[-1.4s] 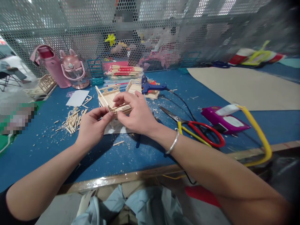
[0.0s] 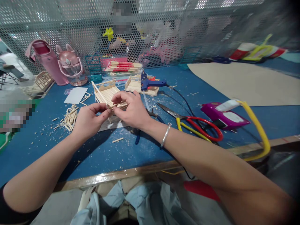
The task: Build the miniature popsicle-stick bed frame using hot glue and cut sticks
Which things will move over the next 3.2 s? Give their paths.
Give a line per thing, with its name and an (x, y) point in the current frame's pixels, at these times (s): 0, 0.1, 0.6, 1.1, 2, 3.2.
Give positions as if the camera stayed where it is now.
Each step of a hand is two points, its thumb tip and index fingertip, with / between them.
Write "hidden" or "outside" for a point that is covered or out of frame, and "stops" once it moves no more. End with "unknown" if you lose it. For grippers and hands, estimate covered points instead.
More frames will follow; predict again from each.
long wooden stick: (100, 94) (100, 94) (100, 94) (100, 94) (99, 93) (94, 91)
left hand: (112, 110)/(112, 111) (112, 109)/(112, 111) (111, 110)/(110, 110) (113, 111)/(110, 110) (111, 109)/(110, 110) (97, 94)/(98, 104)
right hand: (115, 108)/(112, 104) (115, 108)/(113, 104) (113, 108)/(112, 106) (113, 107)/(112, 106) (112, 107)/(110, 108) (152, 86)/(151, 79)

